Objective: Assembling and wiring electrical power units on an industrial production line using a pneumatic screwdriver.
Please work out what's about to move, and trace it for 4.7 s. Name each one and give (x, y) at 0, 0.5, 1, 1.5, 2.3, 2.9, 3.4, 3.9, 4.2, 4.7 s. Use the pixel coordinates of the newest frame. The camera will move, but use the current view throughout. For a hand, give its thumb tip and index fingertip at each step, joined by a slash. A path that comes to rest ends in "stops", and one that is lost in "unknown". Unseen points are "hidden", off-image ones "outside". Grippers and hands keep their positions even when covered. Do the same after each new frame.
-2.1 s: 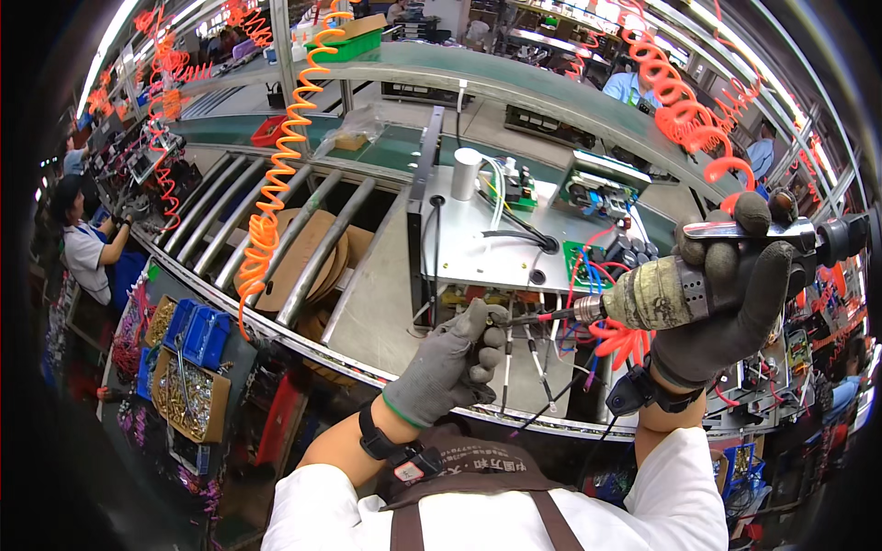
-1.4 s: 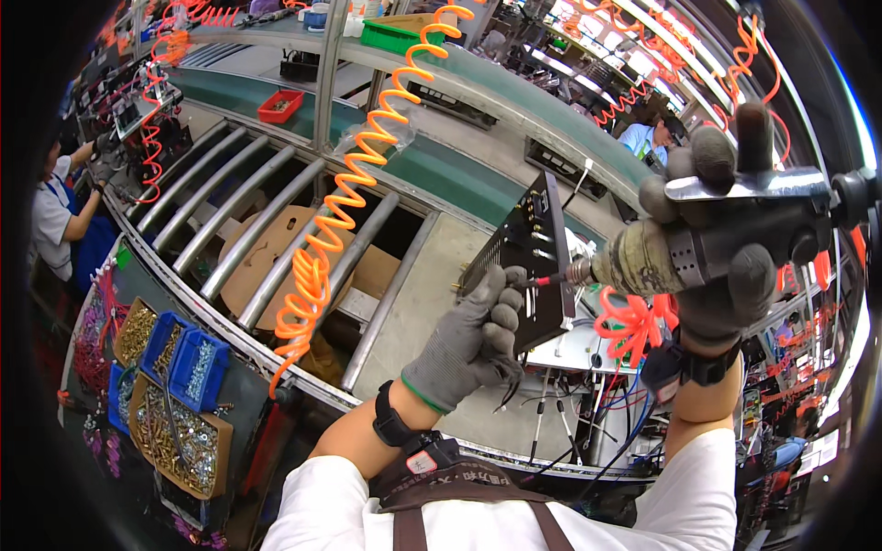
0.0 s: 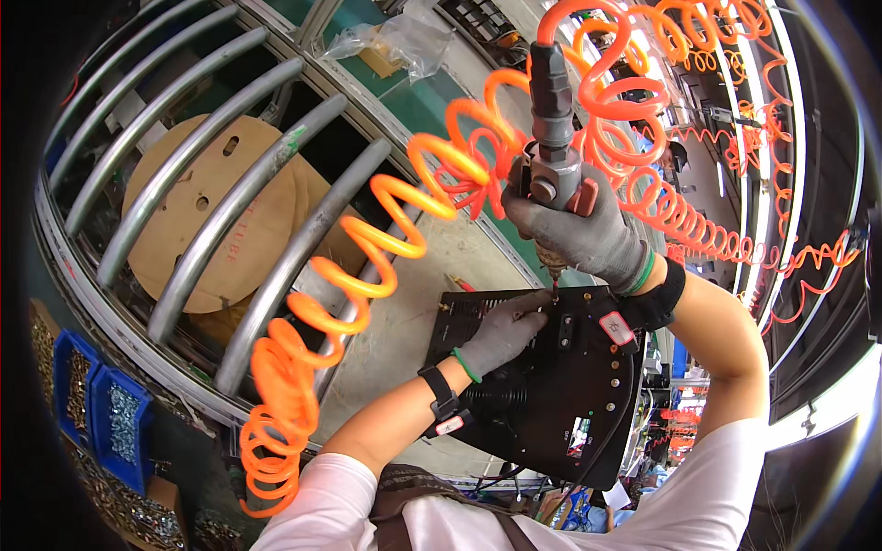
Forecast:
pneumatic screwdriver: (554, 186) (477, 185) (447, 217) (484, 218) (702, 468) (704, 513) (685, 548) (542, 460) (490, 433) (388, 406)
small brass screw: hidden hidden hidden hidden hidden (525, 488) (510, 487) (526, 470) (527, 460) hidden
left hand: (539, 318)/(547, 297) (521, 287)/(521, 283) (531, 295)/(528, 285) (494, 291)/(497, 282) (495, 379)/(497, 354) (514, 489)/(530, 474) (495, 485)/(515, 479) (520, 449)/(525, 411) (517, 449)/(521, 411) (481, 409)/(488, 426)
right hand: (508, 206)/(518, 188) (457, 225)/(455, 199) (450, 249)/(454, 225) (470, 256)/(461, 219) (775, 444)/(778, 417) (753, 511)/(768, 500) outside/(759, 540) (482, 482)/(498, 457) (451, 465)/(456, 438) (389, 445)/(392, 410)

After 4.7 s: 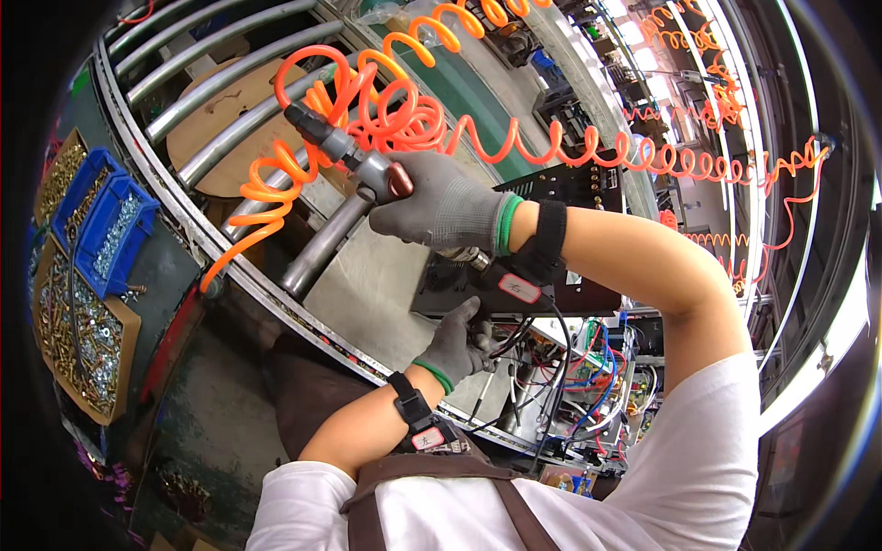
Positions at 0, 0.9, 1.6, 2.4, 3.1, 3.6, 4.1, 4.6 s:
pneumatic screwdriver: (386, 186) (731, 318) (582, 461) (560, 485) stops
thin red-handled brush: hidden hidden hidden (593, 529) (578, 547) (561, 534) (621, 543) (546, 454)
left hand: (475, 295)/(481, 313) (456, 273)/(464, 291) (320, 236)/(318, 208) (438, 369)/(440, 355) (450, 380)/(447, 367) (442, 379)/(440, 366) (448, 393)/(435, 382) (368, 339)/(362, 337)
right hand: (379, 221)/(388, 202) (748, 304)/(757, 254) (578, 467)/(588, 459) (578, 514)/(582, 513) (578, 543)/(578, 544) (558, 531)/(555, 531) (612, 532)/(609, 525) (530, 445)/(519, 437)

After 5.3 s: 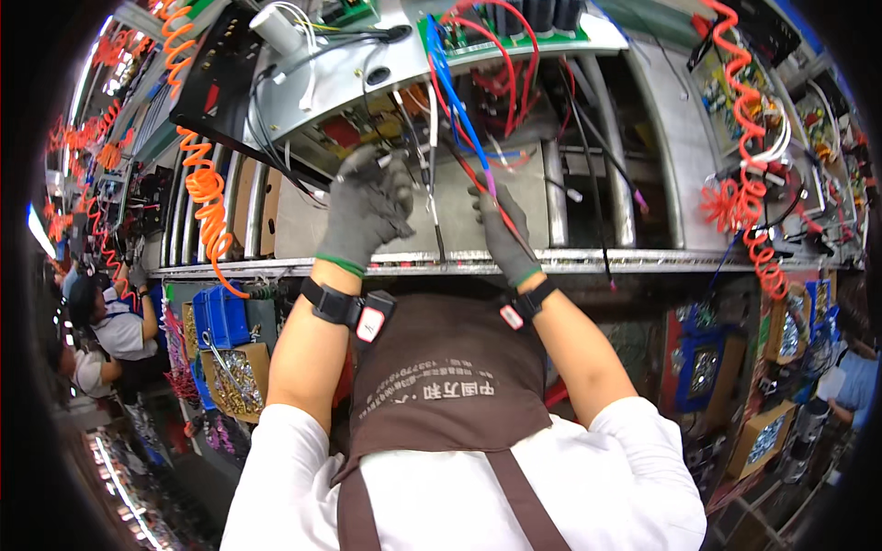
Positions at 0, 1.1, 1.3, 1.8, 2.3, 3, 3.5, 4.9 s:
thin red-handled brush: (493, 204) (474, 224) (469, 223) (456, 214) (671, 380) (839, 407) hidden hidden
red plastic stool: (554, 388) (554, 388) (554, 388) (554, 388) (554, 388) (554, 388) hidden (561, 441)
left hand: (368, 150)/(398, 154) (338, 96)/(367, 99) (346, 99)/(371, 100) (351, 115)/(376, 122) (378, 185)/(391, 178) (392, 164)/(412, 159) (422, 272)/(414, 273) (570, 426)/(553, 426)
right hand: (484, 197)/(478, 180) (450, 205)/(450, 184) (444, 204)/(446, 183) (436, 196)/(436, 178) (644, 374)/(637, 354) (831, 396)/(835, 391) (828, 377)/(828, 374) (800, 239)/(803, 228)

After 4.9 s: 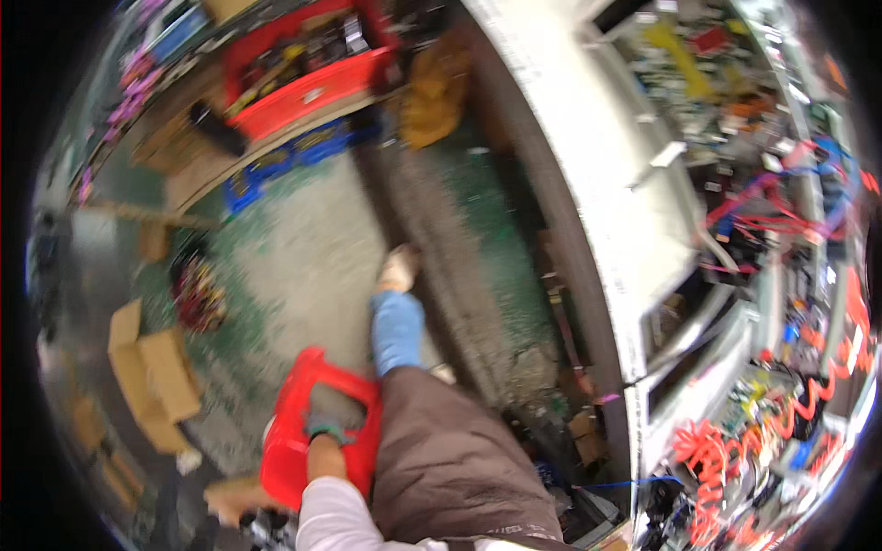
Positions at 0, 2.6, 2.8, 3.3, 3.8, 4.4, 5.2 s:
pneumatic screwdriver: hidden (632, 320) (645, 439) (593, 485) (626, 455) (618, 459) (644, 329)
thick black cable with purple terminal: (718, 330) (718, 330) (718, 330) (718, 330) (718, 330) (714, 297) (671, 195)
thin wire with white sleeve and connector: (672, 265) (672, 265) (672, 265) (662, 233) (741, 191) (749, 199) (749, 199)
right hand: (670, 527)/(676, 524) (681, 380)/(661, 355) (686, 490)/(675, 459) (636, 521)/(622, 504) (663, 490)/(652, 473) (655, 495)/(644, 475) (687, 374)/(668, 355)

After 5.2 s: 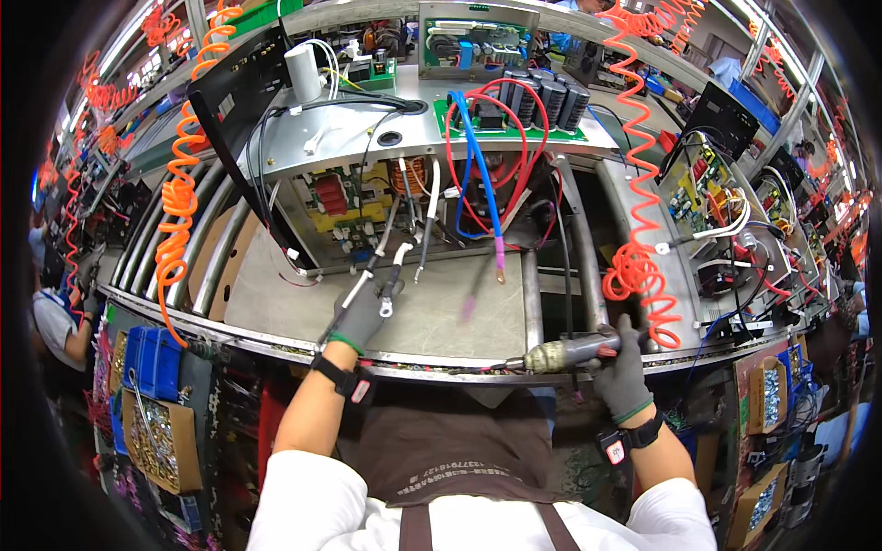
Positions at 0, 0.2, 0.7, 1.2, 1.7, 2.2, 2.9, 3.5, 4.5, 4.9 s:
pneumatic screwdriver: (568, 353) (508, 340) (498, 338) (506, 339) (506, 339) (506, 339) (506, 339) (507, 336) (501, 395) (508, 394)
thick black cable with purple terminal: (482, 273) (482, 268) (480, 254) (477, 254) (477, 251) (497, 243) (497, 238) (483, 242) (482, 253) (476, 264)
left hand: (404, 282)/(394, 283) (434, 301)/(426, 295) (462, 288)/(456, 290) (428, 291)/(420, 285) (417, 267)/(414, 266) (421, 246)/(412, 243) (413, 244)/(410, 237) (406, 254)/(407, 263) (413, 278)/(428, 287) (413, 290)/(423, 289)
right hand: (626, 319)/(603, 328) (556, 320)/(551, 317) (545, 336)/(536, 349) (539, 232)/(536, 207) (534, 245)/(529, 230) (536, 242)/(537, 235) (522, 236)/(540, 234) (527, 350)/(512, 320) (494, 413)/(495, 408) (499, 405)/(498, 406)

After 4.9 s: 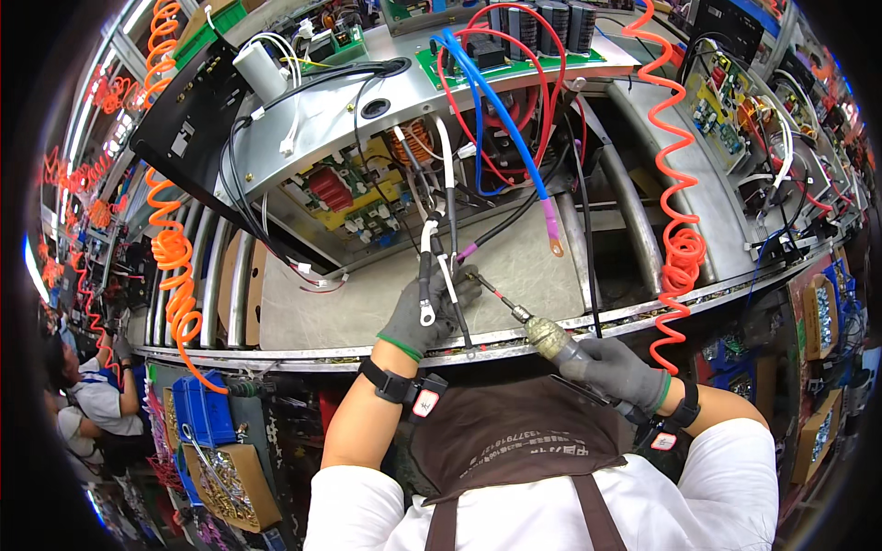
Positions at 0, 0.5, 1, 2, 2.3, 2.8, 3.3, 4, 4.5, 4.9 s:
pneumatic screwdriver: (572, 358) (566, 362) (563, 362) (537, 355) (533, 353) (503, 337) (504, 308) (500, 314) (494, 317) (483, 322)
thick black cable with purple terminal: (510, 220) (504, 220) (499, 222) (487, 220) (492, 212) hidden hidden hidden hidden hidden
left hand: (448, 264)/(458, 260) (454, 261)/(456, 259) (458, 265)/(457, 265) (426, 256)/(446, 257) (423, 254)/(440, 250) (433, 218)/(446, 217) (451, 199)/(452, 198) (458, 203)/(456, 206) (453, 202)/(452, 208) (459, 204)/(463, 213)
right hand: (565, 372)/(563, 370) (559, 380)/(559, 376) (555, 378)/(556, 377) (531, 369)/(530, 375) (527, 364)/(525, 372) (503, 328)/(498, 348) (506, 291)/(495, 317) (506, 292)/(492, 323) (502, 293)/(486, 322) (485, 302)/(477, 329)

